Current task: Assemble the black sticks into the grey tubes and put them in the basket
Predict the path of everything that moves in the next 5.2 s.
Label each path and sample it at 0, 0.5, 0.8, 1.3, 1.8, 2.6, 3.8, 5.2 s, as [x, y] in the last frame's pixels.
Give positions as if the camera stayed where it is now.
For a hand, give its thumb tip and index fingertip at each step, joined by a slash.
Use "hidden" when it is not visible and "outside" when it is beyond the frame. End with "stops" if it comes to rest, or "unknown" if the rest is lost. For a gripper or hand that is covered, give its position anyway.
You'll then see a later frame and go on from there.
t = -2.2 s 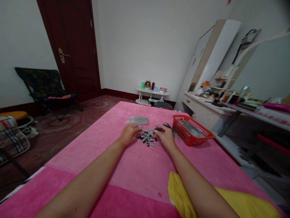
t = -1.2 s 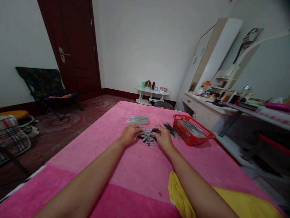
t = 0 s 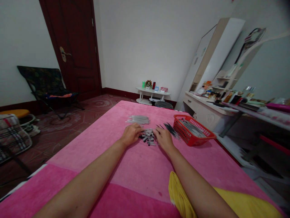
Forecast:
grey pen tube: [148, 130] [148, 129] [147, 129] [138, 123] [134, 123] [141, 128] stops
left hand: [142, 133]/[145, 131] [142, 133]/[145, 132] [142, 133]/[145, 132] [139, 129]/[142, 127] [137, 122]/[135, 122] [145, 126]/[142, 125] [148, 130]/[143, 129] [147, 129]/[143, 128]
right hand: [154, 130]/[154, 135] [153, 131]/[154, 135] [153, 132]/[154, 136] [152, 138]/[155, 140] [153, 138]/[153, 138] [152, 135]/[150, 134] unknown

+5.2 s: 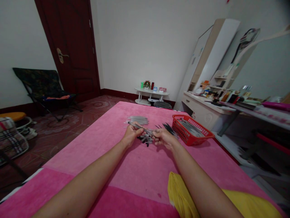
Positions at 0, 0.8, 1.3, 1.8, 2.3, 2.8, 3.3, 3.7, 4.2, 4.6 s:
grey pen tube: [140, 128] [190, 120] [185, 121] hidden hidden hidden hidden hidden hidden hidden
thin black stick: hidden hidden hidden hidden [160, 130] [160, 129] [154, 130] [155, 131] hidden hidden
left hand: [145, 130]/[141, 129] [137, 126]/[137, 123] [135, 130]/[136, 129] [135, 130]/[137, 130] [136, 130]/[138, 130] [136, 130]/[138, 129] [137, 130]/[139, 129] [138, 133]/[140, 131] [135, 131]/[140, 126] [134, 130]/[139, 125]
right hand: [151, 133]/[153, 136] [193, 122]/[195, 122] [187, 122]/[186, 121] [169, 134]/[168, 131] [170, 135]/[170, 134] [168, 133]/[167, 133] [164, 133]/[162, 133] [164, 133]/[161, 132] [158, 130]/[156, 130] [155, 138]/[154, 137]

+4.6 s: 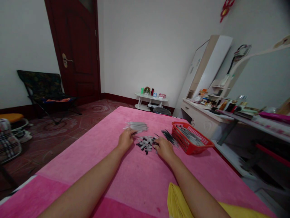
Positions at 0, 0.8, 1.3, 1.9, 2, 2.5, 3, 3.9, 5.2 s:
grey pen tube: [139, 137] [146, 137] [147, 137] [147, 137] [147, 137] [149, 137] [148, 137] stops
left hand: [133, 136]/[138, 132] [139, 139]/[144, 137] [140, 139]/[145, 138] [141, 140]/[145, 139] [141, 140]/[145, 139] [141, 142]/[147, 141] [141, 142]/[147, 140] [142, 141]/[147, 140] [145, 144]/[147, 140]
right hand: [154, 146]/[154, 145] [155, 141]/[155, 141] [153, 139]/[153, 138] [153, 141]/[152, 139] [153, 141]/[152, 139] [154, 140]/[153, 143] [153, 139]/[153, 143] [153, 139]/[153, 144] [148, 143]/[148, 141]

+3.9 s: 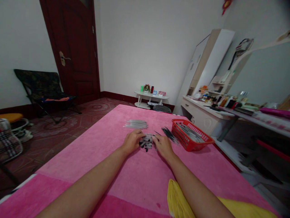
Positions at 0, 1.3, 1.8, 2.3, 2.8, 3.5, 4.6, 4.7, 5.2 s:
grey pen tube: [148, 135] [146, 136] [147, 137] hidden hidden hidden [132, 119] [129, 122] [135, 130]
left hand: [142, 139]/[147, 138] [144, 142]/[147, 138] [144, 141]/[146, 139] [82, 130]/[86, 128] unknown
right hand: [153, 137]/[153, 142] [148, 140]/[148, 139] [149, 141]/[149, 139] [150, 140]/[152, 138] [150, 141]/[152, 139] [150, 141]/[151, 139] [154, 139]/[153, 138] [153, 142]/[153, 141] [152, 144]/[151, 144]

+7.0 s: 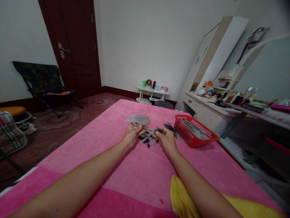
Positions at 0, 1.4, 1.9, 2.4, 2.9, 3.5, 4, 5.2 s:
grey pen tube: [143, 128] [138, 126] [139, 126] [139, 126] [140, 126] [139, 126] [142, 128] [158, 117]
left hand: [143, 126]/[139, 125] [138, 121]/[136, 122] [138, 121]/[136, 122] [140, 122]/[138, 123] [140, 122]/[138, 123] [139, 121]/[137, 123] [141, 124]/[139, 124] [142, 122]/[144, 120]
right hand: [156, 132]/[156, 132] [158, 137]/[157, 135] [156, 135]/[155, 136] [156, 135]/[153, 130] [157, 131]/[158, 132] [155, 132]/[157, 132] [154, 133]/[154, 132] [167, 125]/[167, 126]

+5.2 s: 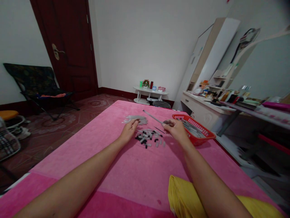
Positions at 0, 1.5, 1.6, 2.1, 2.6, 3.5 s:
thin black stick: [159, 130] [159, 130] [159, 130] [160, 130] [151, 131] [153, 131]
left hand: [138, 122]/[141, 121] [134, 132]/[135, 131] [133, 132]/[135, 131] [133, 132]/[135, 131] [135, 130]/[138, 128] [136, 133]/[140, 130]
right hand: [163, 125]/[164, 126] [165, 137]/[164, 136] [169, 136]/[168, 134] [167, 134]/[167, 133] [159, 134]/[158, 134] [160, 133]/[158, 133]

